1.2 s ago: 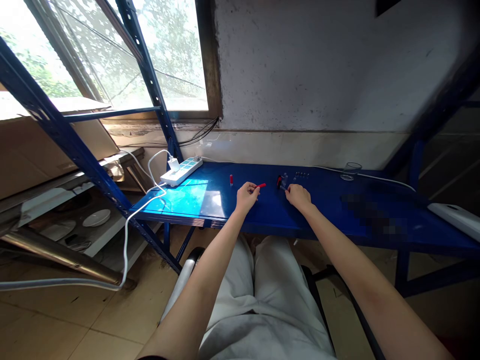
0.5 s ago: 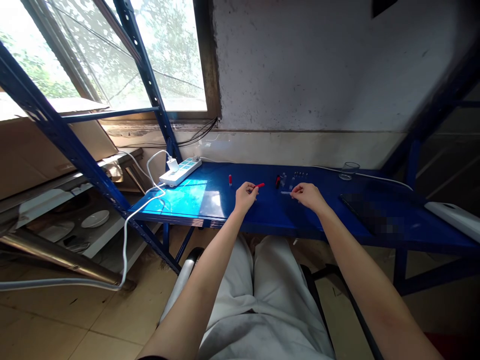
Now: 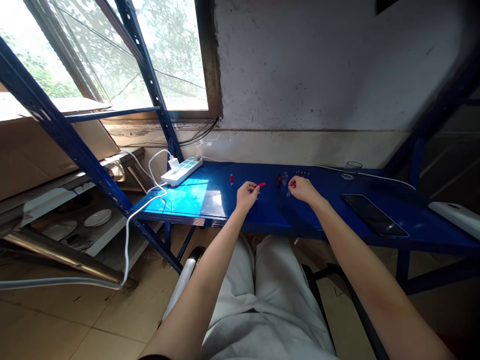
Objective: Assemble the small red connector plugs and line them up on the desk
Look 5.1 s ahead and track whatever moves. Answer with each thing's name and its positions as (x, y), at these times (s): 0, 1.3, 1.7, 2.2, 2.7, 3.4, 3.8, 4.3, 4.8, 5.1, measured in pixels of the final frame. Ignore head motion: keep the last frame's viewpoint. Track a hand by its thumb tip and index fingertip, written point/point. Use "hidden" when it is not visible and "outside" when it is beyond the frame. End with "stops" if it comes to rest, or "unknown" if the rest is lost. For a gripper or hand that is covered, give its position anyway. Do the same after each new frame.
red connector plug: (262, 185) (261, 185) (263, 186) (264, 186) (264, 187) (266, 189) (267, 188) (264, 176) (237, 179) (237, 178)
clear plastic sleeve: (289, 191) (272, 181) (270, 186) (269, 185) (268, 187) (268, 188) hidden hidden hidden hidden
left hand: (260, 186)/(257, 188) (259, 186)/(257, 188) (261, 187)/(259, 189) (261, 187)/(260, 188) (262, 187)/(260, 188) (264, 188)/(263, 189) (266, 189)/(263, 189) (261, 174)/(260, 174) (236, 176)/(239, 176) (235, 175)/(238, 175)
right hand: (290, 189)/(289, 187) (272, 182)/(270, 182) (271, 187)/(268, 184) (271, 187)/(269, 185) (271, 189)/(268, 187) (271, 190)/(266, 183) (270, 191)/(267, 179) (270, 192)/(271, 173) (270, 192)/(266, 178) (269, 192)/(265, 179)

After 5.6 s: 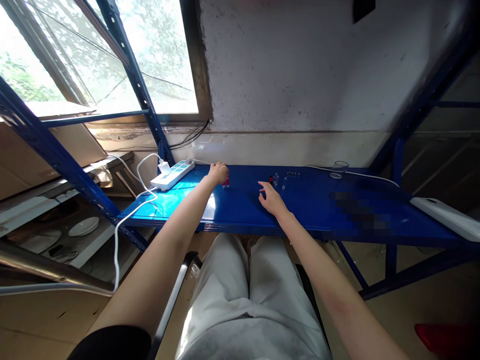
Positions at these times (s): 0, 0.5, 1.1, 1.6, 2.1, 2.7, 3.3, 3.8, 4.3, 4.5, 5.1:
black connector plug: hidden hidden (268, 183) (268, 182) (269, 181) (255, 185) stops
clear plastic sleeve: hidden hidden hidden hidden hidden hidden hidden (278, 176) (262, 186) stops
left hand: (226, 178)/(228, 178) (226, 179)/(229, 178) (232, 179)/(234, 173) (265, 191)/(270, 176) (270, 186)/(270, 182) (258, 185)/(257, 185) (251, 187)/(250, 186) stops
right hand: (261, 194)/(256, 181) (261, 193)/(257, 182) (285, 185)/(286, 182) (279, 193)/(278, 189) (277, 191)/(279, 188) (277, 190)/(280, 186) (278, 190)/(281, 186) (279, 182)/(278, 181) (268, 184)/(268, 186) stops

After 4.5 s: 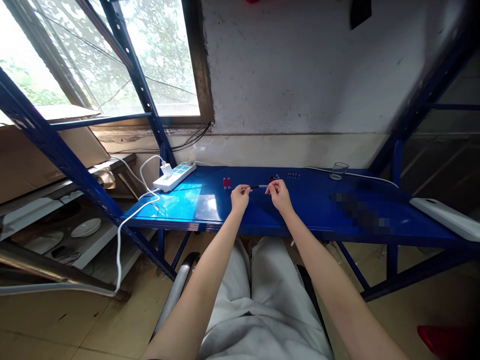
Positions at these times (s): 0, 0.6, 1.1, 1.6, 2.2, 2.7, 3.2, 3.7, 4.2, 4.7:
black connector plug: (253, 187) (253, 187) (255, 187) (255, 188) (263, 191) (264, 192) (264, 190) (245, 175) (233, 182) (233, 182)
left hand: (249, 188)/(250, 187) (249, 188)/(249, 186) (251, 187)/(251, 185) (252, 186)/(252, 185) (260, 189)/(259, 190) (262, 190)/(260, 191) (263, 189)/(262, 188) (246, 174)/(246, 171) (234, 180)/(233, 180) (232, 179)/(233, 179)

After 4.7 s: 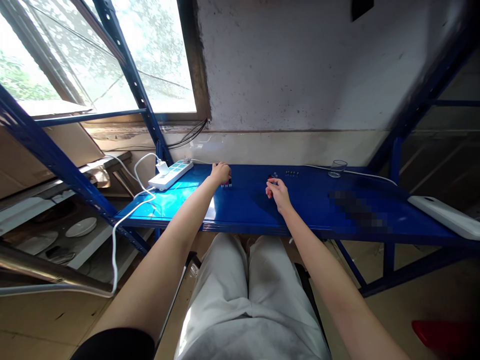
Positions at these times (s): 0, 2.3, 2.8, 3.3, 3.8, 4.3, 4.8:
red connector plug: (270, 178) hidden (267, 182) (258, 185) (254, 185) stops
left hand: (229, 178)/(230, 177) (268, 185)/(271, 178) (265, 183)/(266, 182) (256, 186)/(255, 186) (254, 186)/(252, 186) stops

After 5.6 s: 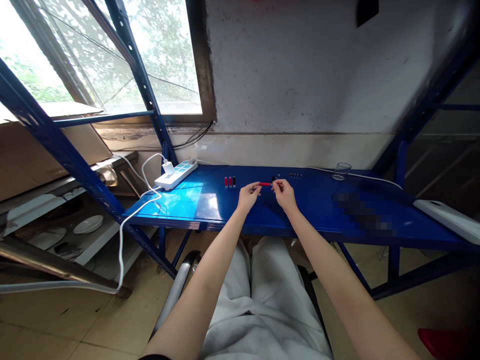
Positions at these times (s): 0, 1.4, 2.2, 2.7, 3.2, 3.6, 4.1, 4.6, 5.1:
red connector plug: (265, 184) (243, 180) (239, 180) stops
black connector plug: (274, 178) (274, 178) (274, 178) (274, 178) (274, 178) (274, 178) (274, 178) (265, 182) (253, 185)
left hand: (261, 187)/(261, 183) (242, 178)/(242, 177) (237, 179)/(239, 178) (237, 177)/(238, 176) (257, 173)/(260, 171) (268, 184)/(271, 171) (269, 183)/(274, 177) (265, 184)/(264, 183) (251, 186)/(250, 186)
right hand: (274, 183)/(273, 184) (276, 185)/(272, 180) (276, 185)/(272, 182) (276, 184)/(272, 183) (294, 181)/(290, 179) (293, 181)/(291, 180) (287, 184)/(284, 183) (273, 191)/(274, 188) (269, 189)/(273, 184)

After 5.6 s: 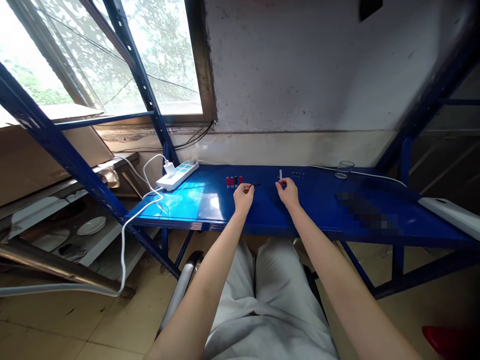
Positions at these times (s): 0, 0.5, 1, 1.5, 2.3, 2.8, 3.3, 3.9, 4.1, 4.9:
black connector plug: (255, 185) (257, 186) (258, 186) (265, 188) (268, 184) (249, 179) stops
clear plastic sleeve: (281, 175) (268, 184) (267, 185) (269, 187) (270, 185) hidden hidden hidden hidden hidden
left hand: (253, 187)/(252, 187) (254, 187)/(254, 187) (254, 186)/(254, 187) (261, 189)/(261, 189) (267, 184)/(267, 183) (249, 177)/(251, 176) (245, 181)/(248, 180) (244, 179)/(248, 177) (249, 172)/(251, 168) (245, 186)/(248, 192)

